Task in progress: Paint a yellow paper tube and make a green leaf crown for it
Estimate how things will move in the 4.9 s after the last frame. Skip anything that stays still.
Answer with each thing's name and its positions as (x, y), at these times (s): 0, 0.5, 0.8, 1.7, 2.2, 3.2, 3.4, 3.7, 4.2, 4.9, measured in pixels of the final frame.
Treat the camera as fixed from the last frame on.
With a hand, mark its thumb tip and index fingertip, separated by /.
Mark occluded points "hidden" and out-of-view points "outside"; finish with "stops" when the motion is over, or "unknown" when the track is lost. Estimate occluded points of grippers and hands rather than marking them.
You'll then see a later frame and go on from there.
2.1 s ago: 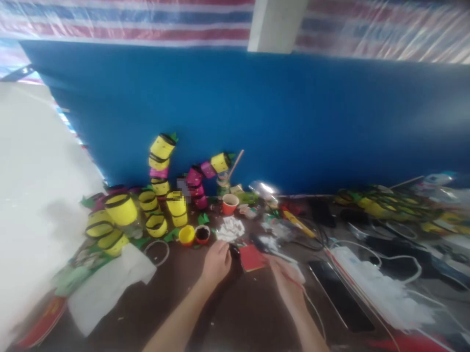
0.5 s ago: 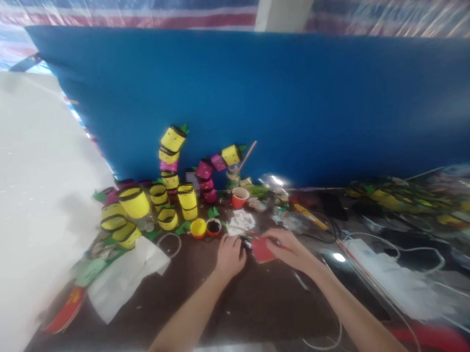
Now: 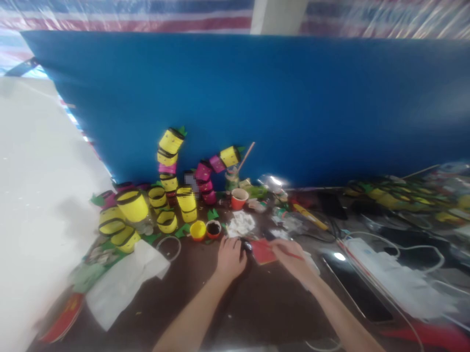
red-handled paintbrush: (279, 250) (280, 247) (279, 248) (270, 249) (299, 278) hidden hidden hidden (276, 307) (254, 308)
left hand: (243, 251)/(243, 244) (243, 251)/(243, 244) (243, 251)/(242, 244) (242, 251)/(242, 244) (240, 241)/(243, 241) (236, 263)/(233, 257) (235, 265)/(231, 259) (233, 263)/(228, 267) (220, 267)/(217, 276) (199, 273)/(197, 286)
right hand: (275, 245)/(268, 248) (273, 242)/(267, 245) (273, 242)/(266, 247) (266, 248)/(256, 245) (292, 272)/(282, 263) unknown

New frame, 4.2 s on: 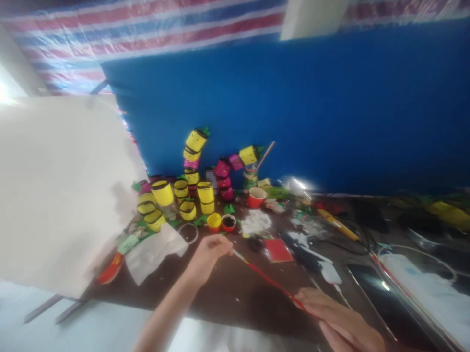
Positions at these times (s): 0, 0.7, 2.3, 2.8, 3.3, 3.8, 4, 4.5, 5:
red-handled paintbrush: (281, 288) (260, 288) hidden hidden hidden (260, 297) (268, 285) (289, 272) (295, 265)
left hand: (231, 245)/(228, 253) (214, 251)/(211, 262) (213, 249)/(216, 255) (211, 251)/(214, 258) (210, 252)/(215, 258) (206, 253)/(211, 255) (196, 245)/(199, 246) (180, 241)/(184, 243) (171, 247)/(171, 240)
right hand: (315, 315)/(302, 308) (288, 310)/(277, 301) unknown

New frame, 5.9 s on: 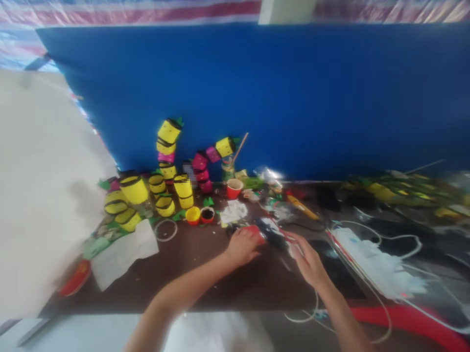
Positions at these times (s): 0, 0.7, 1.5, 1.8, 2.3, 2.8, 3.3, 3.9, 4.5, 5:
red-handled paintbrush: (289, 241) (286, 238) hidden hidden hidden hidden hidden hidden (268, 228) (268, 228)
clear packet of colored paper squares: (253, 234) (235, 216) (231, 236) (226, 243) (217, 248) (215, 260) (212, 265) (207, 263) (203, 251) (200, 246)
green paper square: hidden (232, 215) (228, 234) (227, 241) (218, 244) (216, 253) (211, 255) (217, 238) (229, 252) (229, 252)
left hand: (259, 254)/(261, 240) (225, 217)/(224, 213) (225, 233)/(227, 233) (225, 238)/(227, 239) (211, 232)/(226, 243) (210, 264)/(223, 253) (208, 267)/(225, 260) (202, 251)/(219, 250) (202, 246)/(205, 247) (196, 248)/(203, 242)
right hand: (293, 245)/(286, 233) (291, 237)/(284, 235) (263, 246)/(254, 239) (244, 247)/(236, 241) (227, 242)/(226, 243) (219, 256)/(224, 256) (221, 249)/(216, 252) (229, 228)/(231, 230) (236, 242)/(237, 245) (235, 243)/(236, 246)

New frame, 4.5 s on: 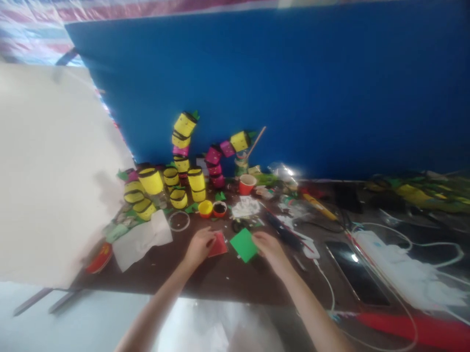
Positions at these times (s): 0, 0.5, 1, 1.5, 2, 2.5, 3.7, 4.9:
clear packet of colored paper squares: (217, 243) (214, 238) (226, 236) stops
green paper square: (245, 245) (244, 246) (226, 244) (224, 242) (227, 234) stops
left hand: (215, 239)/(218, 240) (210, 239)/(216, 235) (207, 236)/(211, 232) (218, 256)/(223, 251) (225, 247)/(227, 242) (220, 245)/(224, 240) (223, 250)/(225, 241) (226, 262)/(225, 242)
right hand: (251, 236)/(251, 240) (249, 237)/(249, 241) (228, 233)/(227, 235) (265, 230)/(260, 229) (287, 255)/(281, 243) (298, 222)/(293, 225) (306, 230)/(294, 224) (223, 227)/(232, 237)

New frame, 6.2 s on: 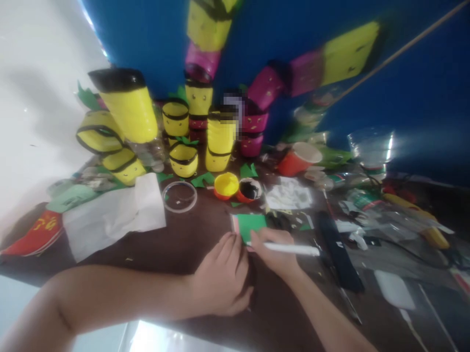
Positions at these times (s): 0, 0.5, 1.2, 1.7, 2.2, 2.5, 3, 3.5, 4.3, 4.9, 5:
white pen: (285, 248) (279, 246) (279, 247) (287, 249) (292, 249) (289, 244) (284, 237) (288, 239) (289, 239) (295, 243) (295, 243)
left hand: (253, 290)/(247, 250) (251, 286)/(248, 251) (249, 286)/(247, 251) (250, 286)/(247, 250) (249, 285)/(248, 250) (248, 284)/(249, 251) (248, 285)/(248, 251) (248, 285)/(250, 251) (252, 283)/(259, 247) stops
right hand: (250, 231)/(265, 252) (247, 228)/(260, 248) (247, 227)/(259, 246) (255, 227)/(267, 247) (260, 228)/(272, 249) (260, 223)/(270, 244) (256, 216)/(266, 233) (259, 216)/(268, 234) (261, 218)/(270, 237) (266, 224)/(277, 243) (265, 224)/(278, 244)

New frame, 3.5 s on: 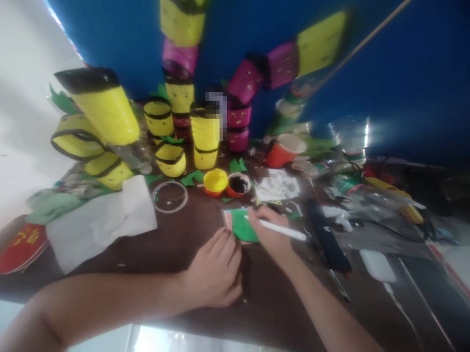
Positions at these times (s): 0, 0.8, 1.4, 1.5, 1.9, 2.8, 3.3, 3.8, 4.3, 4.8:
white pen: (276, 228) (278, 228) (283, 231) (283, 231) (279, 232) (280, 230) (280, 231) (282, 231) (286, 230) (287, 229)
left hand: (241, 276)/(242, 243) (245, 274)/(250, 239) (243, 276)/(250, 241) (243, 276)/(250, 241) (239, 272)/(247, 238) stops
right hand: (249, 209)/(258, 225) (250, 210)/(260, 228) (255, 216)/(267, 233) (254, 216)/(267, 234) (247, 215)/(257, 232) (249, 211)/(257, 226) (251, 209)/(259, 225) (253, 210)/(259, 226) (257, 212)/(264, 230) (259, 216)/(270, 234)

